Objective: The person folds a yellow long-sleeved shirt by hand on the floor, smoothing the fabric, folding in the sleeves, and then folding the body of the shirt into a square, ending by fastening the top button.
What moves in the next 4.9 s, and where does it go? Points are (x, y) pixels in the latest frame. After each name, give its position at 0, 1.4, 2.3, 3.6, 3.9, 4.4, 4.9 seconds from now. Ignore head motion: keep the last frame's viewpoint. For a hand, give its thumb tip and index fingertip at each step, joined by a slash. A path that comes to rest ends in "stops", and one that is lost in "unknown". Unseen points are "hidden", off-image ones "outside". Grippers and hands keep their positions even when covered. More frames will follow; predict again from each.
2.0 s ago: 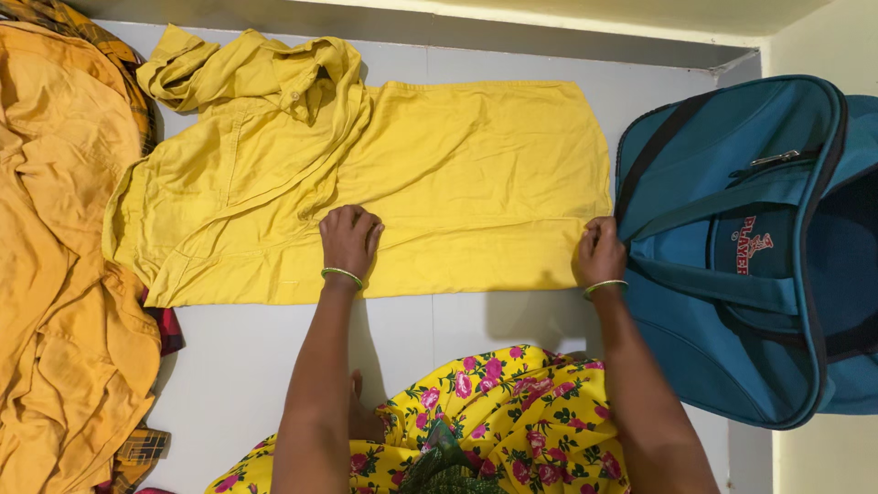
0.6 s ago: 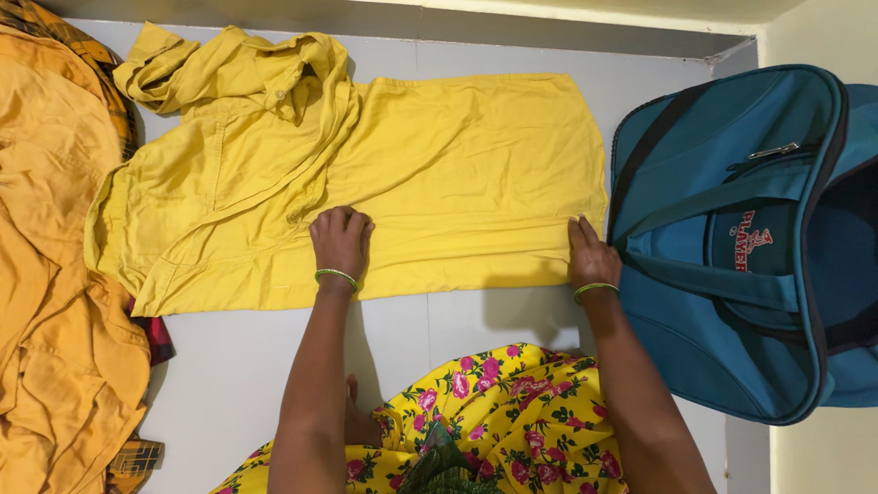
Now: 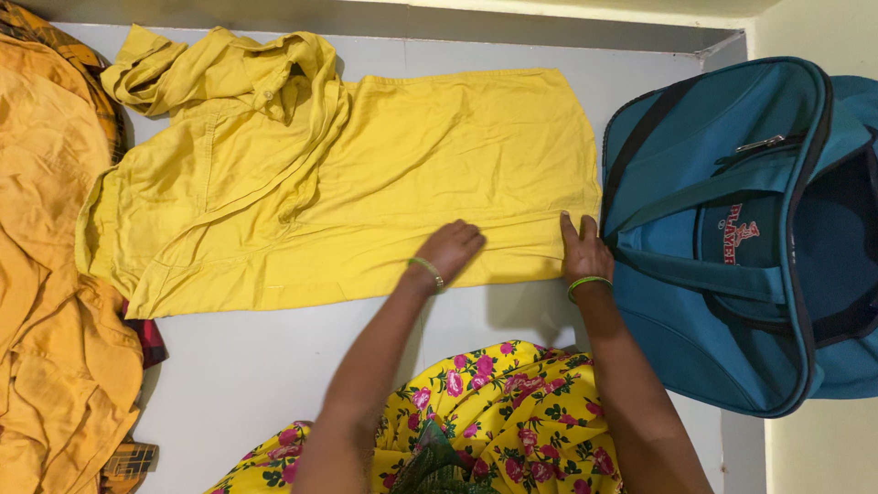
left hand: (470, 251)/(480, 240) (471, 241)/(495, 232) (471, 241)/(496, 232) (489, 264)/(491, 235) (487, 287)/(491, 250) unknown
right hand: (578, 247)/(566, 214) (503, 282)/(504, 280) (506, 291)/(509, 291) (523, 281)/(524, 269) (554, 278)/(558, 269) (561, 280)/(557, 274) (577, 262)/(584, 247)

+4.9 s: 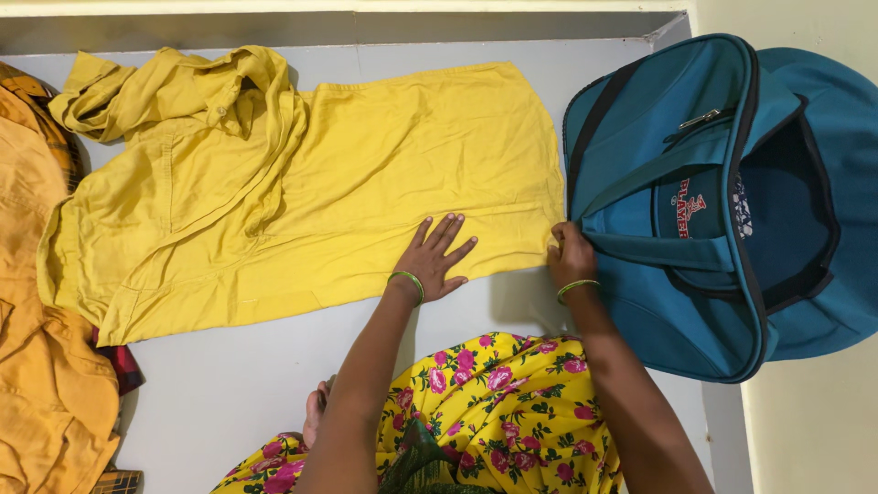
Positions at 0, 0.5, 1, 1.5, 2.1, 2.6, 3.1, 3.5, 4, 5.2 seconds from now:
left hand: (467, 280)/(474, 238) (466, 281)/(474, 238) (466, 283)/(460, 239) (398, 294)/(399, 289) (397, 301)/(400, 293) (403, 303)/(401, 295) (359, 292)/(351, 252) (234, 333)/(208, 292) (389, 295)/(374, 251) (375, 291)/(362, 244)
right hand: (552, 247)/(556, 231) (556, 238)/(551, 233) (539, 240)/(537, 232) (472, 248)/(462, 228) (437, 256)/(404, 232) (434, 253)/(408, 229) (455, 261)/(472, 219) (506, 254)/(530, 216) (381, 281)/(381, 245) (371, 287)/(368, 250)

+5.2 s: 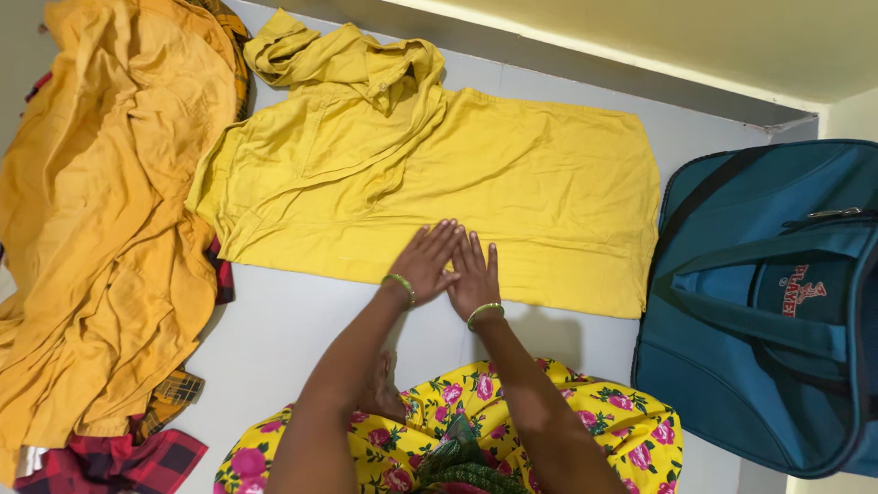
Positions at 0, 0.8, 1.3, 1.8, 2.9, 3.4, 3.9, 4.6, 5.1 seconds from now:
left hand: (460, 275)/(459, 229) (297, 252)/(280, 214) (438, 260)/(436, 220) (281, 245)/(253, 211) (318, 250)/(297, 211) (421, 254)/(417, 221) (374, 252)/(373, 213) (321, 195)/(306, 178) (421, 130)/(423, 100)
right hand: (447, 272)/(456, 237) (574, 271)/(608, 246) (486, 267)/(502, 230) (577, 268)/(609, 245) (576, 276)/(605, 251) (470, 270)/(486, 231) (532, 264)/(551, 233) (579, 265)/(608, 243) (578, 267)/(609, 244)

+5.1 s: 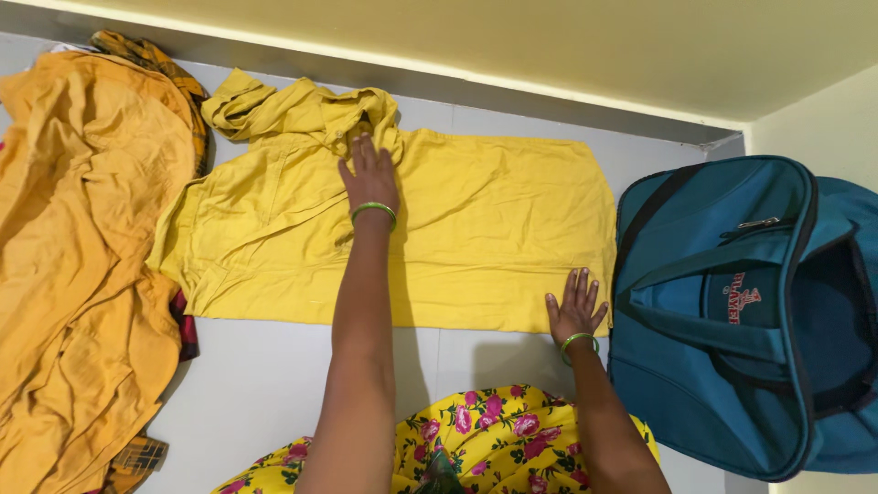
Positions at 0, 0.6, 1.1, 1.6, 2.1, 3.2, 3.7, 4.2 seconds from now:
yellow long-sleeved shirt: (384, 222) (395, 232) (384, 234) (390, 251) (395, 261) (380, 246) stops
left hand: (383, 175)/(383, 148) (378, 236)/(366, 207) (378, 279)/(376, 264) (428, 395)/(438, 381) (425, 414)/(429, 399) (422, 385)/(421, 360) (443, 399)/(403, 367) (428, 394)/(418, 373)
right hand: (549, 295)/(576, 270) (546, 297)/(577, 269) (504, 364)/(536, 326) (525, 342)/(520, 319) (504, 340)/(508, 324) (480, 388)/(485, 364) (469, 407)/(469, 391) (467, 425)/(466, 397)

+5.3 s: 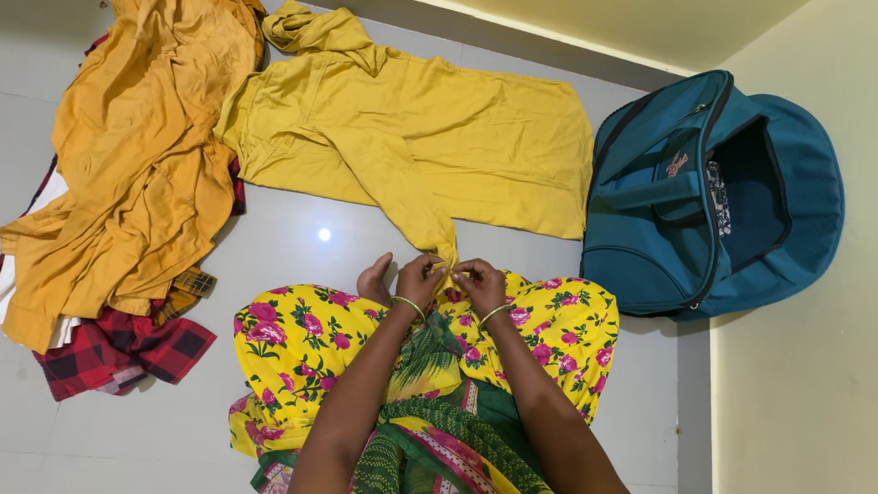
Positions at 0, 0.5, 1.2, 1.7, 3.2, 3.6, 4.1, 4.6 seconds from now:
left hand: (444, 271)/(440, 265) (443, 264)/(445, 267) (449, 278)/(447, 273) (450, 275)/(452, 272) (448, 269)/(447, 264) (438, 271)/(432, 270) (441, 266)/(411, 249) (446, 276)/(430, 251)
right hand: (454, 276)/(458, 270) (453, 275)/(455, 269) (460, 279)/(457, 275) (459, 277)/(460, 273) (461, 272)/(461, 263) (484, 266)/(477, 263) (478, 276)/(474, 268) (480, 279)/(476, 263)

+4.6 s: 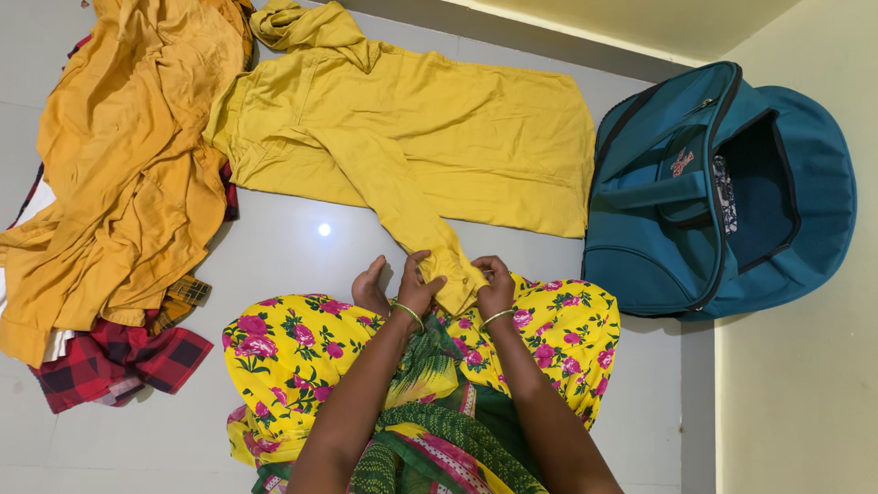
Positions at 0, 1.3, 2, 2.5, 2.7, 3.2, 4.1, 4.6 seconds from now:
left hand: (444, 278)/(428, 252) (449, 277)/(454, 257) (452, 270)/(447, 262) (391, 212)/(386, 192) (344, 193)/(331, 182) (311, 165)/(274, 160) (290, 185)/(282, 178) (280, 196)/(266, 184)
right hand: (479, 280)/(475, 265) (469, 276)/(470, 259) (486, 281)/(482, 254) (496, 220)/(525, 186) (509, 151)/(538, 109) (552, 144)/(551, 114) (552, 205)/(555, 180) (548, 215)/(554, 188)

